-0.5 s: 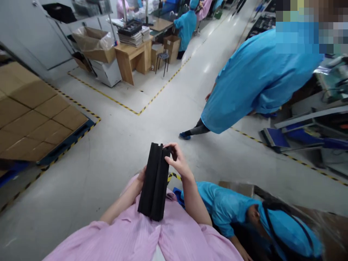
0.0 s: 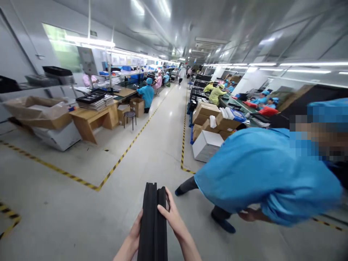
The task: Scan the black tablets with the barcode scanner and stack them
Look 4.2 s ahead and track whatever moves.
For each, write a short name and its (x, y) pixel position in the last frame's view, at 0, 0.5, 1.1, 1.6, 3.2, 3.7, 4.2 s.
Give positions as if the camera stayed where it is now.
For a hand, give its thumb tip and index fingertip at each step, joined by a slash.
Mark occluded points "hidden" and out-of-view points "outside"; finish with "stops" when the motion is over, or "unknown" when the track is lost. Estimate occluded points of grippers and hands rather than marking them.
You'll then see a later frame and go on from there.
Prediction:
stack of black foam trays: (153, 223) (177, 134) (184, 113) (189, 100) (194, 86) (193, 81) (193, 81)
right hand: (159, 205)/(162, 188) (181, 133)/(178, 131) (191, 107)/(190, 110) (192, 95)/(191, 96) (196, 82)/(195, 83) (194, 80)/(193, 81) (194, 80)/(194, 80)

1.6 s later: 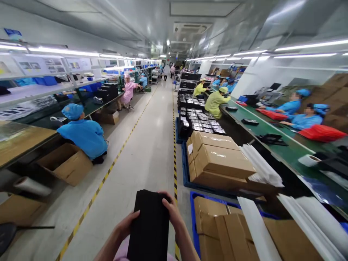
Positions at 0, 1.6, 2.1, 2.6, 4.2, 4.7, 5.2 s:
stack of black foam trays: (150, 225) (176, 97) (175, 88) (175, 87) (176, 78) (180, 77) (186, 79)
left hand: (141, 210)/(148, 210) (174, 98)/(176, 100) unknown
right hand: (162, 199)/(158, 195) (178, 91)/(177, 93) (175, 86)/(174, 87) (176, 84)/(177, 84) (178, 77)/(177, 78) (181, 76)/(181, 78) (187, 77)/(187, 79)

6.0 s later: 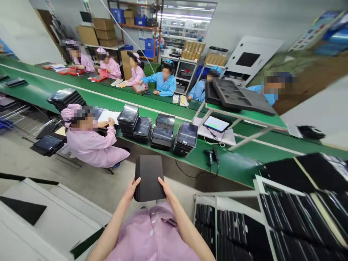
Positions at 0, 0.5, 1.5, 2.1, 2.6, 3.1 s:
stack of black foam trays: (149, 178) (152, 147) (149, 137) (151, 135) (148, 129) (131, 117)
left hand: (141, 177)/(141, 176) (148, 145)/(145, 146) (143, 131)/(141, 135) (146, 132)/(143, 134) (145, 124)/(144, 126) (125, 114)/(124, 116)
right hand: (158, 177)/(155, 177) (160, 140)/(157, 142) (160, 129)/(160, 134) (158, 130)/(159, 134) (162, 126)/(163, 129) (167, 122)/(168, 126)

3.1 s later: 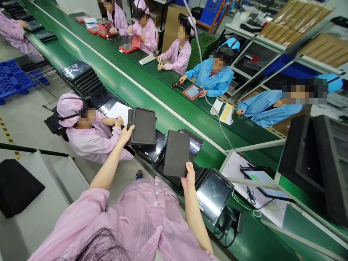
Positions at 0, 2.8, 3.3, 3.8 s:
single black foam tray: (177, 154) (183, 160) stops
black tablet: (154, 148) (158, 152) stops
right hand: (187, 162)/(186, 164) (170, 143)/(172, 147) stops

